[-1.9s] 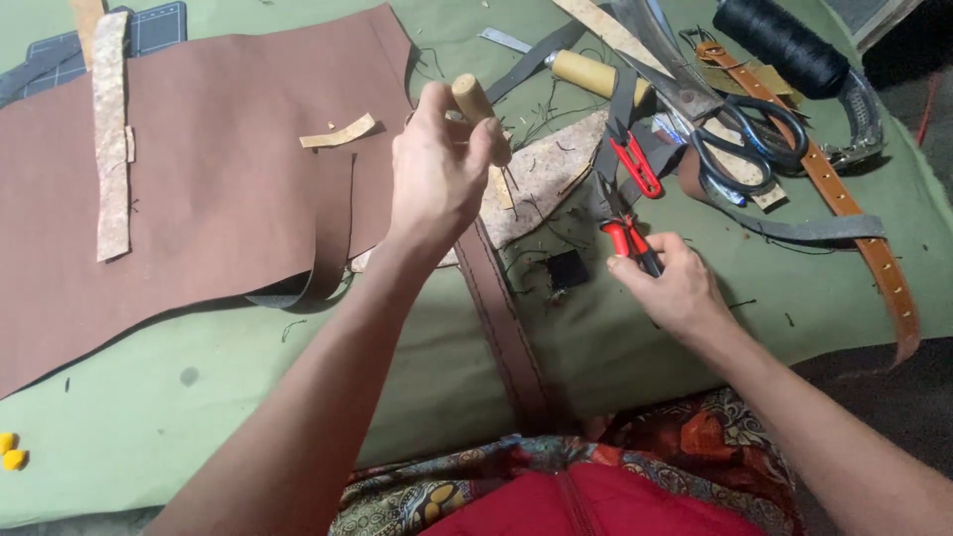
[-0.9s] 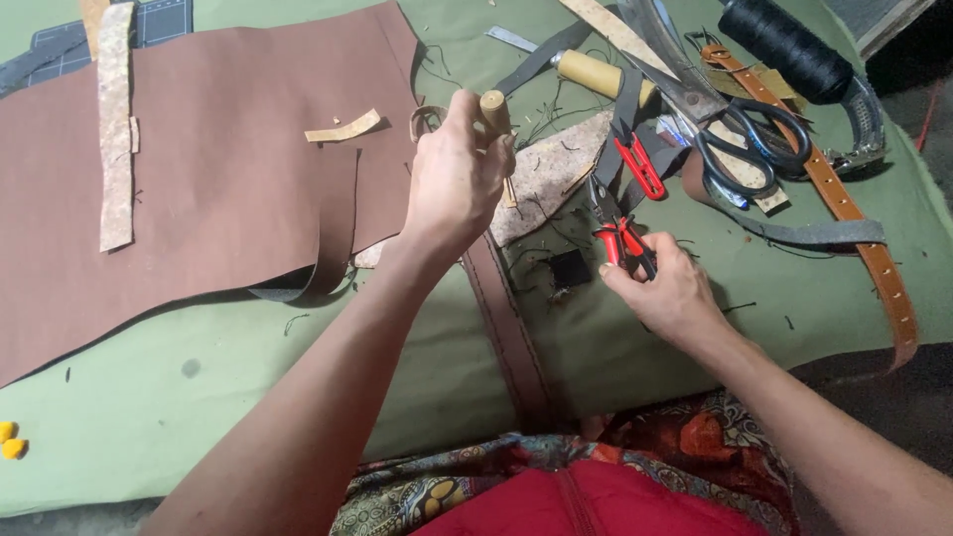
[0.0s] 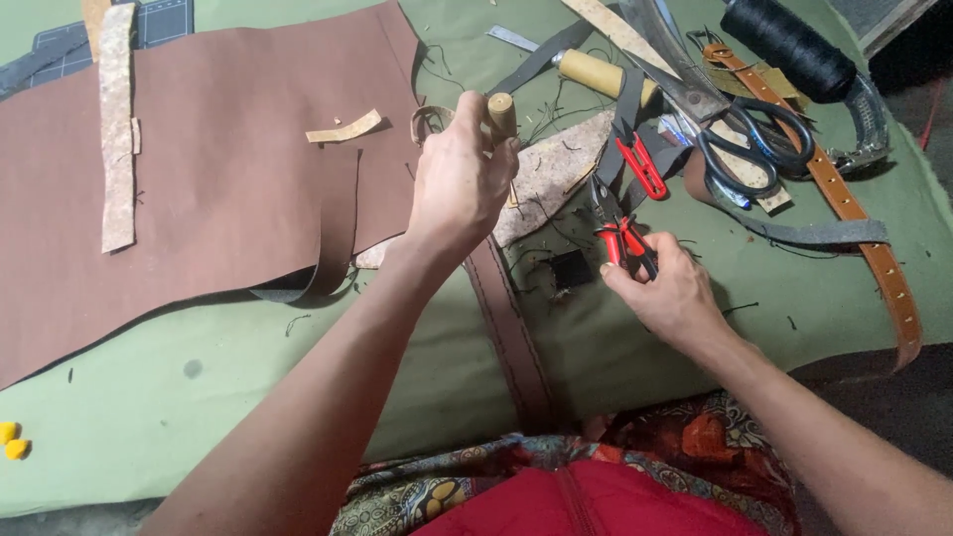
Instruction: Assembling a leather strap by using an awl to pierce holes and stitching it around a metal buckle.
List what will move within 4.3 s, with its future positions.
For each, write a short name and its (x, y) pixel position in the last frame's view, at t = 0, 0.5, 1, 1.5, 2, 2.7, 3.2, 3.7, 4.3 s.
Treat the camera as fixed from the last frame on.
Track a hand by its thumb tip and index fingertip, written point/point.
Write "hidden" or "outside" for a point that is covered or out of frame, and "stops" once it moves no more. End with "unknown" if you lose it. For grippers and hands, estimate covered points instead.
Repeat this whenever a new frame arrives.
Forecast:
wooden-handled awl: (505, 131) (507, 127) (509, 127) (520, 127) (512, 127) (525, 141) (533, 139) (540, 149) (524, 155)
red-handled pliers: (618, 232) (617, 233) (618, 232) (620, 234) (618, 233) (603, 153) (559, 70) (602, 67) (560, 151)
left hand: (505, 142)/(491, 135) (508, 141)/(488, 138) (510, 144)/(495, 139) (530, 113)/(509, 140) (521, 138)/(496, 137) (537, 152)/(528, 160) (537, 164)/(525, 167) (547, 167)/(521, 177) (531, 174)/(511, 176)
right hand: (605, 269)/(637, 252) (604, 270)/(637, 251) (604, 269)/(638, 251) (605, 271)/(635, 254) (605, 269)/(637, 252) (588, 201)/(622, 159) (556, 128)/(561, 78) (580, 137)/(610, 100) (551, 208)/(580, 178)

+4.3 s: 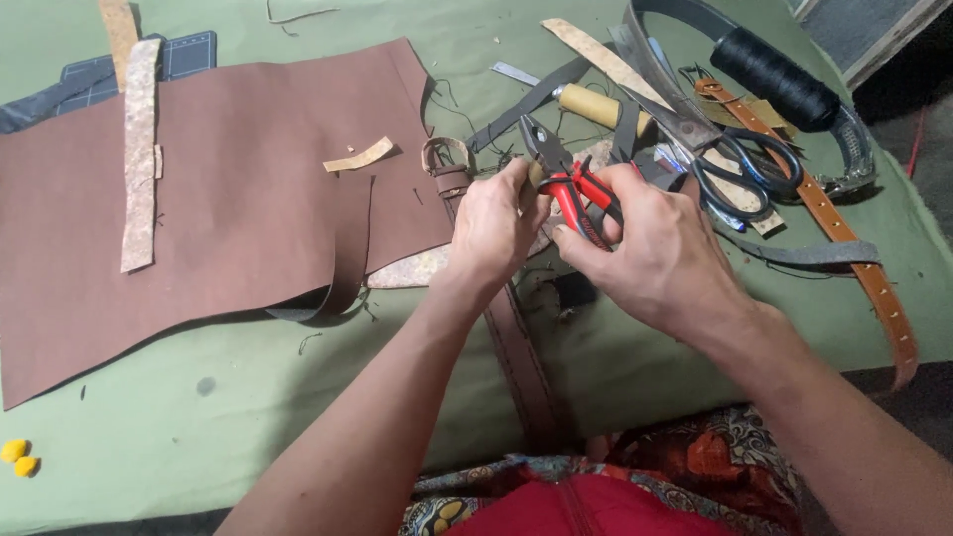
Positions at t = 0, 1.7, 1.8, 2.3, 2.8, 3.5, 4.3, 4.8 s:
wooden-handled awl: (532, 182) (542, 170) (548, 178) (502, 152) (509, 169) (571, 209) (574, 206) (542, 238)
red-handled pliers: (569, 179) (655, 106) (591, 172) (653, 270) (641, 249) (642, 259) stops
small tan leather strip: hidden hidden hidden (512, 211) (512, 211) (508, 213) (526, 141) (468, 161)
left hand: (538, 200)/(519, 202) (557, 156)/(520, 208) (562, 162)/(526, 208) (516, 151)/(509, 171) (528, 177)/(521, 183) (511, 263)/(507, 239) (490, 217)/(494, 229) (470, 164)/(475, 158)
right hand: (559, 231)/(585, 204) (698, 120)/(695, 127) (609, 222)/(608, 196) (641, 308)/(662, 269) (634, 282)/(666, 236) (581, 204)/(586, 197) (590, 210)/(545, 231) (557, 238)/(523, 252)

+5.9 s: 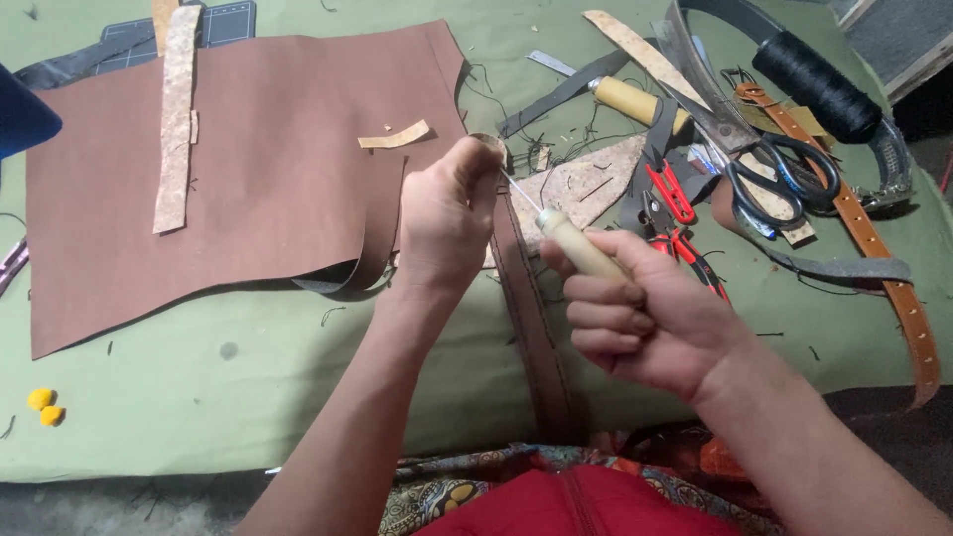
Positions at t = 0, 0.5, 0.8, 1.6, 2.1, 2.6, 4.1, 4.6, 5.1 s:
wooden-handled awl: (564, 235) (565, 247) (554, 259) (567, 283) (591, 264) (585, 271) (555, 290) (547, 278) (552, 290)
left hand: (494, 169)/(497, 177) (492, 205)/(503, 193) (492, 217)/(501, 207) (516, 235)/(531, 232) (530, 218)/(546, 214) (526, 229)/(542, 225) (519, 254)/(537, 243) (518, 250)/(536, 239) (522, 257)/(537, 249)
right hand: (575, 244)/(551, 252) (583, 245)/(565, 263) (552, 263)/(568, 309) (563, 289)/(542, 272) (589, 239)/(582, 260) (587, 235)/(618, 269) (556, 273)/(548, 289) (551, 278)/(542, 297) (560, 290)/(541, 301)

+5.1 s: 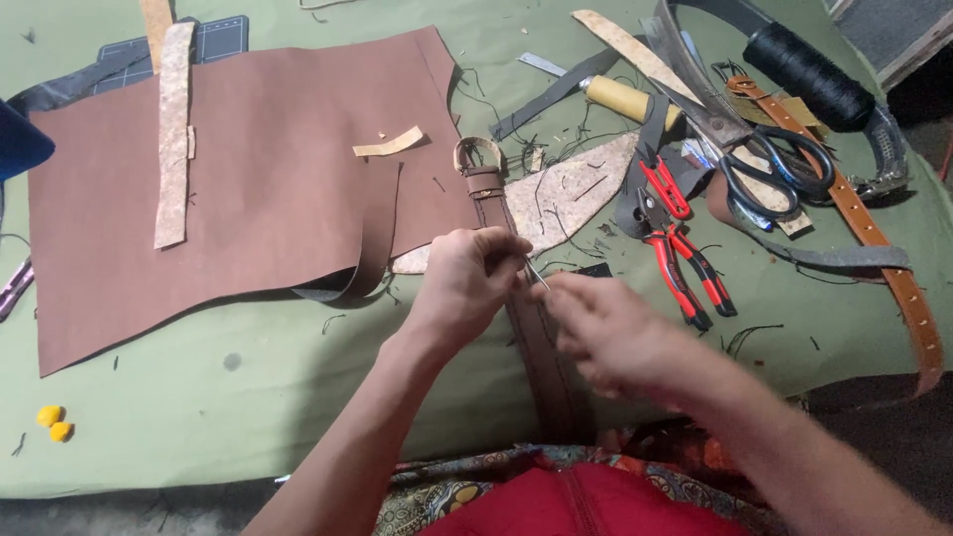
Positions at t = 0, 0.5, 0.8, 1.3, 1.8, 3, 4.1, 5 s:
wooden-handled awl: (548, 292) (569, 294) (554, 279) (568, 287) (562, 279) (569, 275) (541, 281) (547, 266)
left hand: (517, 260)/(532, 252) (514, 248)/(527, 235) (509, 241)/(523, 230) (516, 215)/(524, 209) (499, 195)/(517, 196) (518, 209)/(539, 206) (512, 224)/(528, 230) (487, 200)/(488, 200)
right hand: (555, 292)/(537, 304) (547, 299)/(558, 283) (560, 279)/(548, 297) (560, 248)/(545, 291) (556, 245)/(541, 278) (572, 252)/(545, 274) (540, 276)/(533, 301) (518, 272)/(533, 234)

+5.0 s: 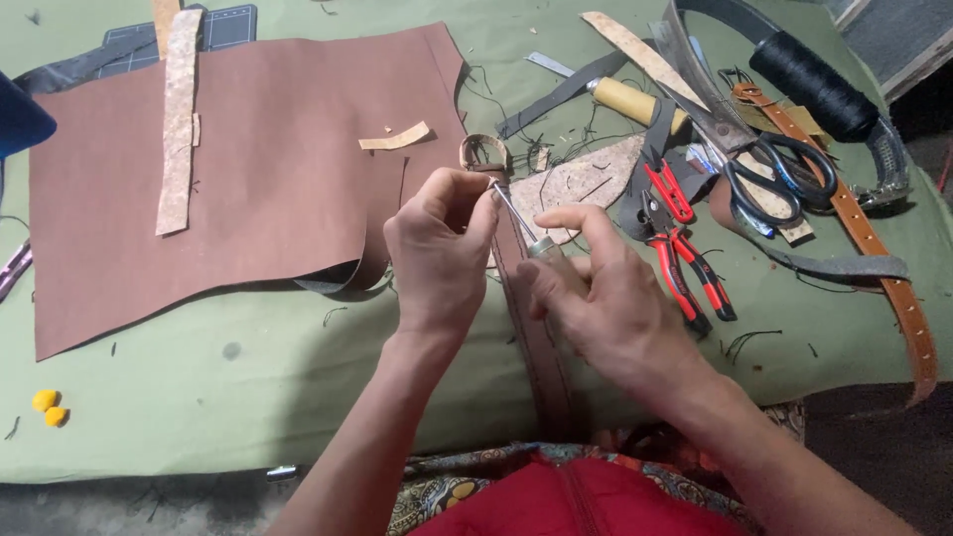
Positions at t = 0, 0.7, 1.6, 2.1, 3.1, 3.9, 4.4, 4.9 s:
wooden-handled awl: (552, 261) (557, 263) (569, 273) (565, 275) (562, 287) (580, 338) (578, 319) (569, 292)
small tan leather strip: (493, 185) (523, 210) (525, 218) (517, 215) hidden hidden hidden hidden
left hand: (495, 193)/(496, 193) (521, 211)/(523, 212) (519, 220)/(529, 241) (505, 225)/(522, 253) (518, 231)/(508, 250) (515, 246)/(502, 258) (518, 241)/(515, 241) (512, 239)/(517, 223)
right hand: (524, 265)/(539, 229) (551, 275)/(523, 188) (551, 278)/(533, 212) (547, 282)/(530, 212) (553, 287)/(522, 224) (546, 288)/(522, 245) (547, 274)/(521, 235) (547, 311)/(542, 268)

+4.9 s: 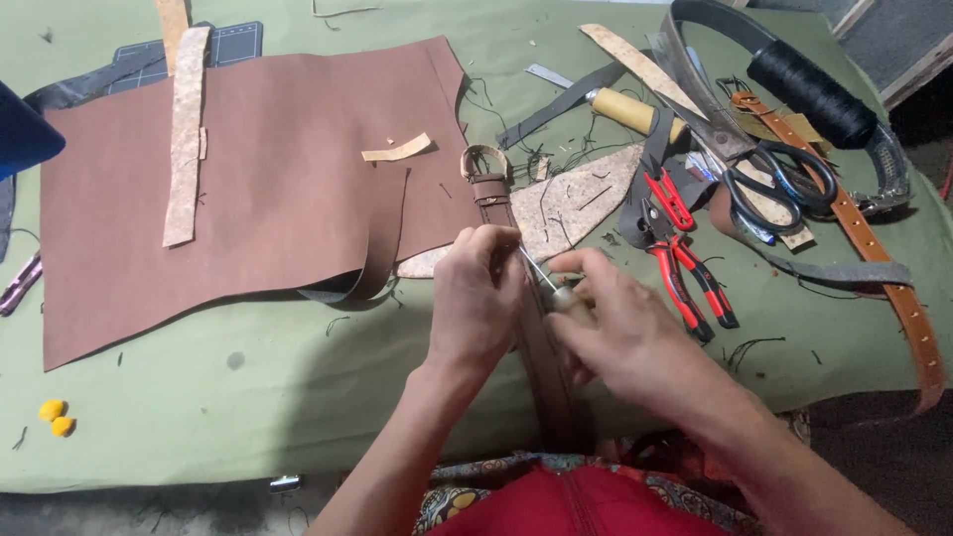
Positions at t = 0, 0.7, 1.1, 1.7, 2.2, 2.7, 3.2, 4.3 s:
wooden-handled awl: (567, 302) (566, 302) (566, 291) (564, 285) (563, 289) (566, 288) (584, 300) (573, 218)
small tan leather strip: hidden (513, 209) (508, 207) (500, 208) (495, 211) (477, 184) (441, 132) (504, 160)
left hand: (511, 250)/(515, 234) (502, 231)/(515, 224) (494, 231)/(510, 231) (494, 234)/(503, 239) (494, 238)/(506, 246) (472, 211)/(483, 220) (455, 157)/(465, 165) (511, 192)/(525, 200)
right hand: (546, 322)/(541, 279) (549, 279)/(518, 281) (557, 259)/(556, 271) (566, 269)/(591, 272) (556, 269)/(572, 276) (558, 265)/(551, 278) (570, 271)/(531, 268) (525, 205)/(546, 219)

